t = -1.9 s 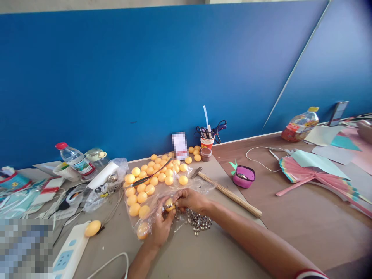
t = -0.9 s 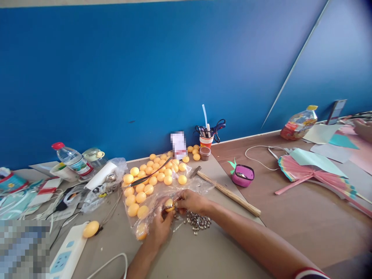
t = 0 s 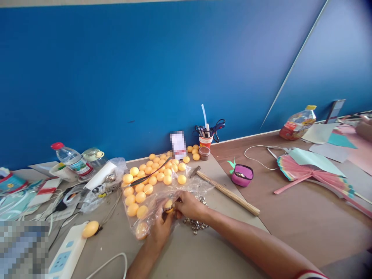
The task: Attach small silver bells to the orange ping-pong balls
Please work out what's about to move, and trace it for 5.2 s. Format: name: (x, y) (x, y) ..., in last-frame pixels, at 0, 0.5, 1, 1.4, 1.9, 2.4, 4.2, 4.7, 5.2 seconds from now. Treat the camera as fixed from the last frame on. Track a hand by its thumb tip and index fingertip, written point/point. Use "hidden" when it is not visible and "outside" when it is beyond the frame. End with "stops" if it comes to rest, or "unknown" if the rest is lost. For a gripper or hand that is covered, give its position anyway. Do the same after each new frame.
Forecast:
left hand: (171, 208)/(168, 201) (170, 204)/(165, 197) (166, 202)/(165, 198) (164, 201)/(164, 196) (164, 203)/(163, 194) (165, 204)/(165, 196) (168, 207)/(166, 198) (170, 210)/(166, 200) unknown
right hand: (176, 208)/(175, 211) (185, 222)/(183, 221) (192, 225)/(187, 226) (188, 220)/(184, 222) (174, 201)/(175, 200) (174, 201)/(173, 198) (172, 205)/(173, 204) stops

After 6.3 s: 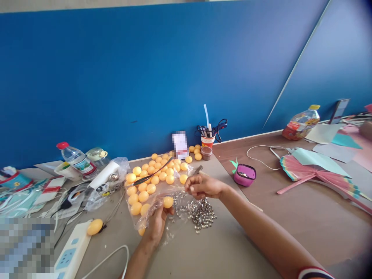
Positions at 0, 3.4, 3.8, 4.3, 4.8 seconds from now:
wooden-handled hammer: (227, 189) (206, 203) (214, 193) (229, 187) (226, 190)
left hand: (164, 197)/(168, 198) (176, 209)/(172, 196) (174, 206)/(170, 195) (168, 202)/(167, 194) unknown
right hand: (190, 189)/(187, 189) (185, 198)/(179, 204) (190, 181)/(185, 184) (203, 174)/(201, 174) (190, 203)/(184, 206)

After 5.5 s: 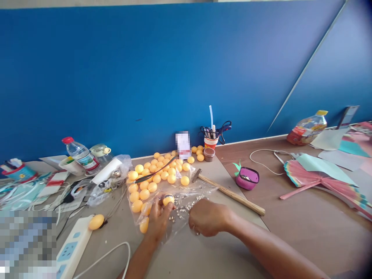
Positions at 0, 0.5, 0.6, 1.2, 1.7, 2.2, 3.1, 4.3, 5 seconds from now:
right hand: (200, 227)/(197, 234) (186, 217)/(180, 213) (184, 218)/(180, 216) (185, 215)/(183, 215) (188, 204)/(177, 210) (184, 196)/(179, 195) (176, 200)/(175, 200) (179, 202)/(178, 203) (179, 205)/(179, 205)

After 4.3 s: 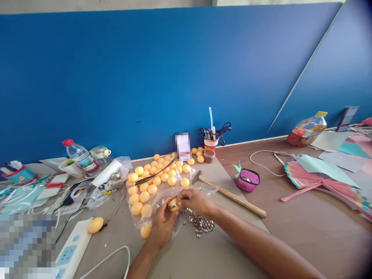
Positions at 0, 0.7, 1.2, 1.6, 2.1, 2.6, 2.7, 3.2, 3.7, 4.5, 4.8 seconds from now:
right hand: (180, 205)/(179, 206) (180, 208)/(180, 208) (180, 209)/(180, 207) (183, 209)/(182, 207) (182, 203)/(182, 202) (188, 228)/(186, 231) (188, 228)/(183, 229) (189, 220)/(180, 225) (186, 205)/(180, 207) (180, 205)/(178, 205) (180, 206)/(179, 205)

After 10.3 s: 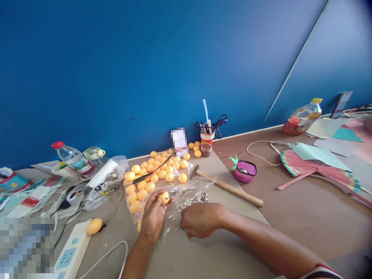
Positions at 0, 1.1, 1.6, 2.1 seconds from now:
right hand: (189, 237)/(191, 237) (180, 219)/(177, 219) (175, 206)/(177, 205) (177, 200)/(176, 198)

